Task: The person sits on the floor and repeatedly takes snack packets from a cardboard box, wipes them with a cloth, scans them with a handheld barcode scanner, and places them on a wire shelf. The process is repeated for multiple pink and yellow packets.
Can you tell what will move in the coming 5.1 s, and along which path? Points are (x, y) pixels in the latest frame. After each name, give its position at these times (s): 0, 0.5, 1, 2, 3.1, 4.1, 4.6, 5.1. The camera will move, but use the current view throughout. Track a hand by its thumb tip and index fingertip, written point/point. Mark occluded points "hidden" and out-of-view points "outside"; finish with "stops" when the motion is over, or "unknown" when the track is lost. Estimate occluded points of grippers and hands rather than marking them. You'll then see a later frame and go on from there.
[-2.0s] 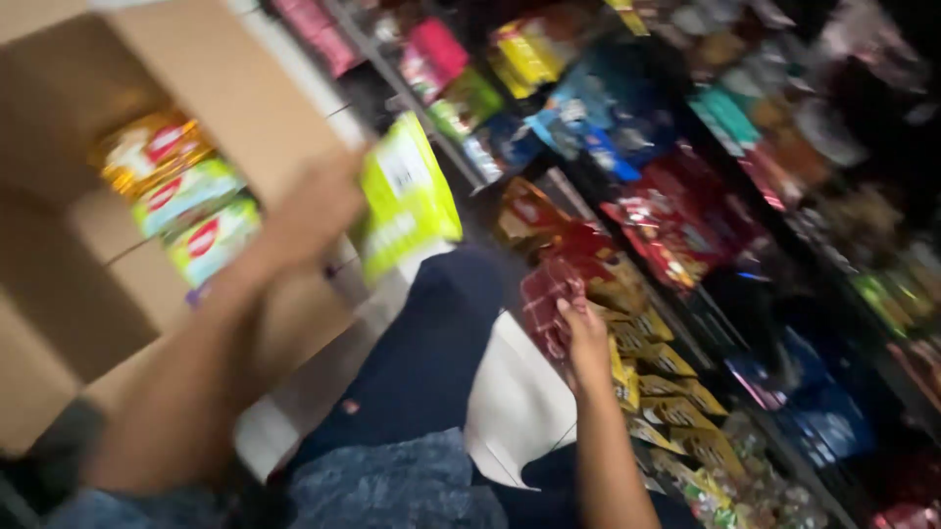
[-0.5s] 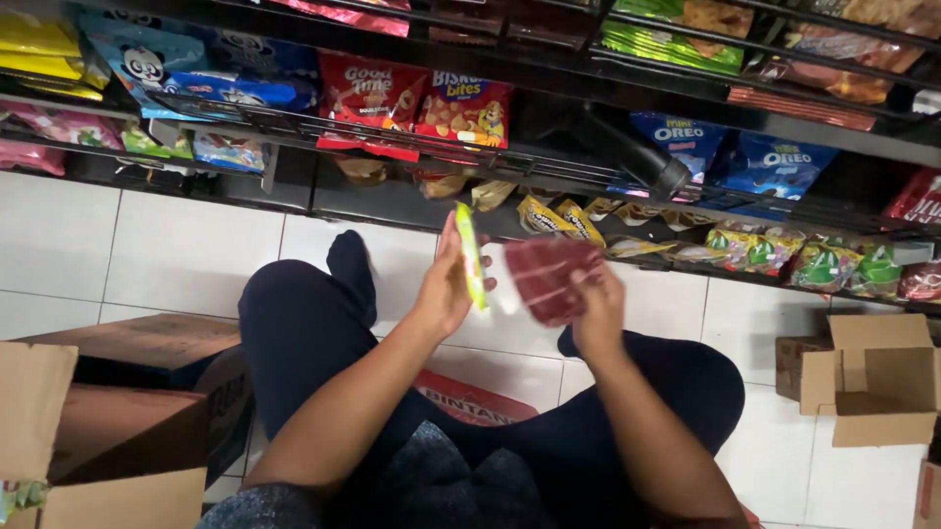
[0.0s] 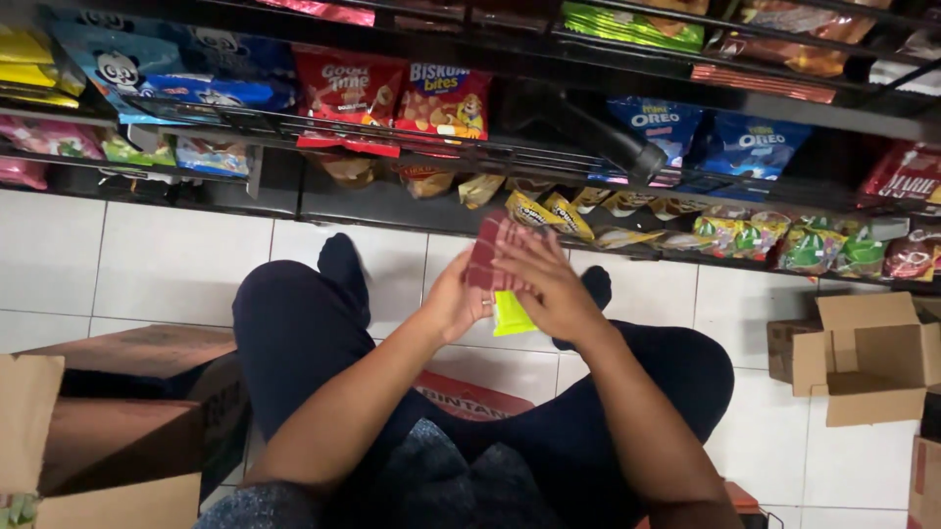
lime green Nabati wafer packet: (513, 310) (505, 307) (539, 302) (510, 294) (502, 309) (519, 284) (508, 297) (506, 311)
maroon plaid cloth: (500, 256) (473, 269) (317, 351) stops
black handheld barcode scanner: (595, 132) (595, 132) (595, 132) (588, 271) (568, 292) (632, 134) stops
left hand: (471, 246)/(509, 248) (475, 262)/(492, 258) (525, 301)/(531, 296) (504, 280)/(501, 258) (495, 297)/(506, 263) (521, 278)/(511, 259) (501, 258)/(508, 251) (518, 280)/(544, 296)
right hand: (522, 285)/(501, 259) (510, 292)/(482, 267) (404, 332)/(393, 300) (593, 293)/(615, 262) (589, 317)/(581, 288) (638, 171)/(676, 131) (643, 222)/(662, 211) (531, 315)/(533, 284)

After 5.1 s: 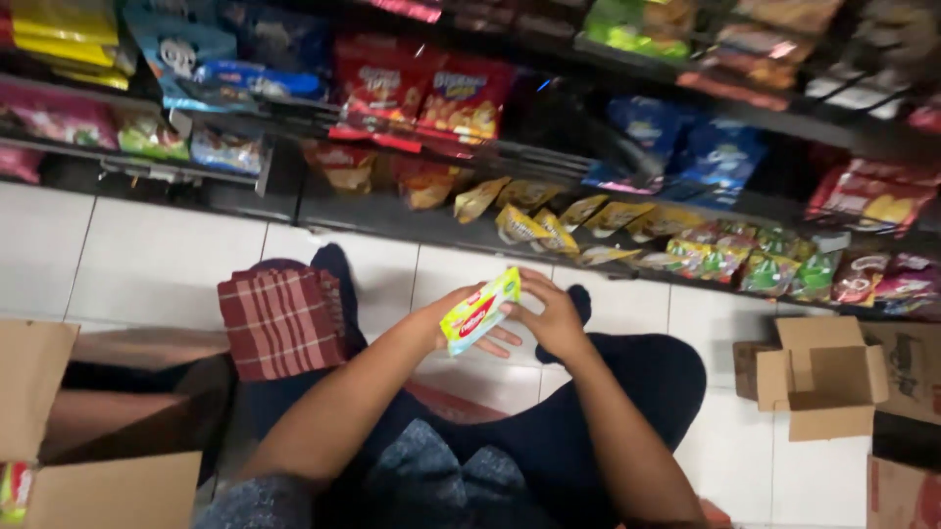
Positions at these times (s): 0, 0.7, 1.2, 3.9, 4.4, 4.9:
lime green Nabati wafer packet: (481, 310) (466, 306) (577, 257) hidden hidden hidden
left hand: (493, 280)/(518, 297) (450, 310)/(454, 305) (533, 284)/(541, 246) unknown
right hand: (504, 313)/(507, 284) (486, 318)/(485, 314) (629, 291)/(633, 262) unknown

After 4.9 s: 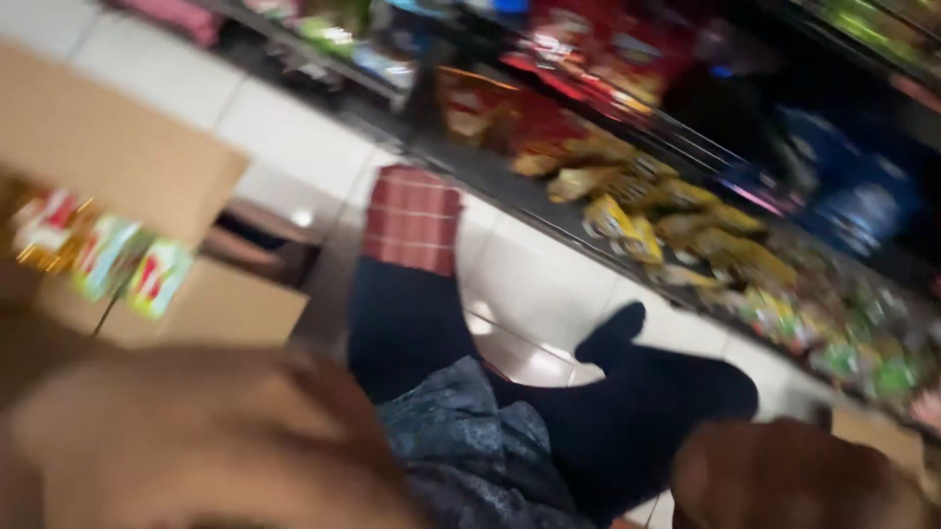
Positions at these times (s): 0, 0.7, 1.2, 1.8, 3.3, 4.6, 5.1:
lime green Nabati wafer packet: (104, 256) (197, 192) (206, 196) (197, 201) (550, 260) (554, 242) (564, 342)
maroon plaid cloth: (413, 220) (443, 201) (449, 206) (528, 204) (575, 252) (585, 276) (433, 230)
left hand: outside (199, 220)/(188, 210) (202, 215)/(200, 213) (134, 215)/(128, 174) (545, 226)/(587, 241) (537, 226)/(561, 238) (557, 322)/(545, 315)
right hand: (872, 492)/outside (451, 236)/(463, 173) (448, 238)/(462, 167) (574, 168)/(541, 163) (550, 288)/(571, 240) (594, 306)/(573, 286) (419, 303)/(406, 244)

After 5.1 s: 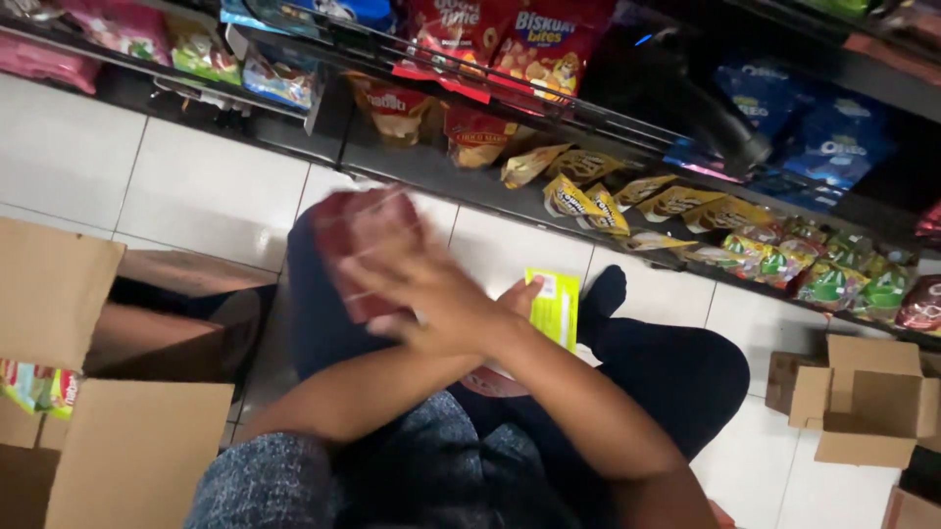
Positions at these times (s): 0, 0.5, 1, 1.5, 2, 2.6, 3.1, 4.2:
lime green Nabati wafer packet: (553, 310) (549, 255) (529, 237) (536, 237) (538, 240) (528, 263) (544, 248) (536, 240)
maroon plaid cloth: (369, 253) (352, 273) stops
black handheld barcode scanner: (694, 100) (694, 100) (704, 247) (590, 269) (596, 273) (669, 224) (687, 107) (693, 120)
left hand: (542, 291)/(531, 282) (536, 225)/(548, 233) (522, 213)/(526, 204) (523, 249)/(542, 214) (516, 253)/(545, 210) (536, 257)/(510, 205) (532, 262)/(511, 192) (538, 258)/(526, 207)
right hand: (374, 329)/(347, 268) (686, 146)/(733, 100) (691, 254)/(741, 260) (594, 291)/(600, 260) (602, 291)/(602, 268) (646, 269)/(687, 243) (674, 137)/(714, 101) (542, 284)/(575, 236)

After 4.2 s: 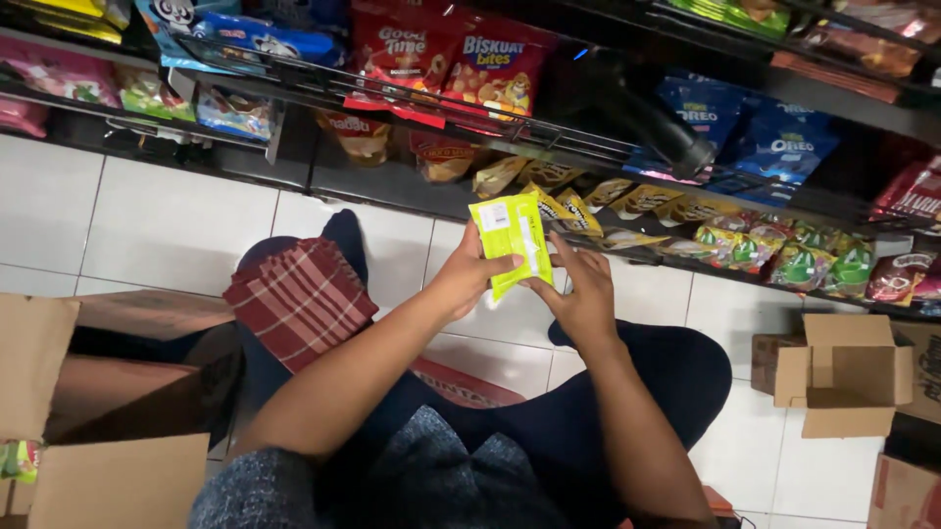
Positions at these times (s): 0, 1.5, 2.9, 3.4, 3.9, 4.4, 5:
lime green Nabati wafer packet: (513, 244) (870, 79) outside hidden hidden hidden hidden
lime green Nabati wafer packet: (24, 460) (24, 460) (24, 460) (24, 460) (24, 460) (84, 315) (72, 365)
maroon plaid cloth: (298, 303) (298, 303) (298, 303) (298, 303) (337, 268) (292, 223) (279, 232)
left hand: (518, 262)/(501, 212) (750, 125)/outside outside (463, 58)/outside outside (157, 309)/(137, 290) (162, 329)/(106, 306)
right hand: (525, 287)/(551, 235) outside outside (899, 136)/(878, 114) (401, 258)/(388, 242) (344, 253)/(319, 223) (351, 252)/(330, 225)

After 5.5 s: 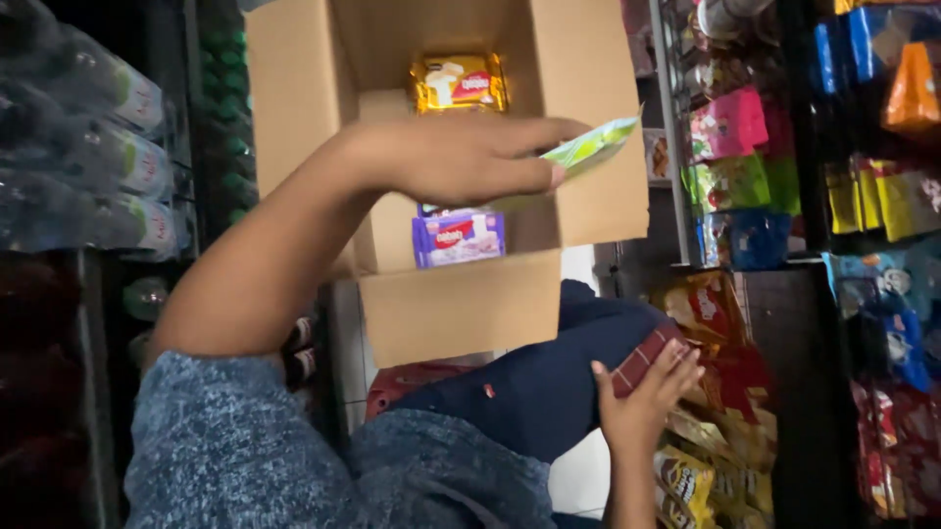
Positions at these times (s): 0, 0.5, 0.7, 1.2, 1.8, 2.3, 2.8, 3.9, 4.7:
lime green Nabati wafer packet: (585, 151) (632, 358) (690, 400) (656, 455) (670, 417) (649, 419) (664, 394) (662, 478) (664, 450)
maroon plaid cloth: (647, 360) (714, 421) (737, 483) (785, 510) (715, 462) (734, 496) (709, 432) (663, 317) (663, 317)
black handheld barcode scanner: outside outside outside outside outside outside outside outside (680, 516)
left hand: (548, 195)/(574, 139) (629, 313)/(672, 363) (681, 382)/(705, 389) (676, 454)/(685, 449) (684, 399)/(678, 424) (686, 390)/(674, 429) (676, 346)/(696, 411) (692, 471)/(692, 471) (664, 458)/(701, 445)
right hand: (597, 364)/(678, 340) (736, 439)/(739, 415) (760, 512)/(750, 479) (730, 506)/(768, 507) (651, 477)/(669, 443) (727, 525)/(724, 508) (678, 465)/(685, 437) outside outside/(688, 525)

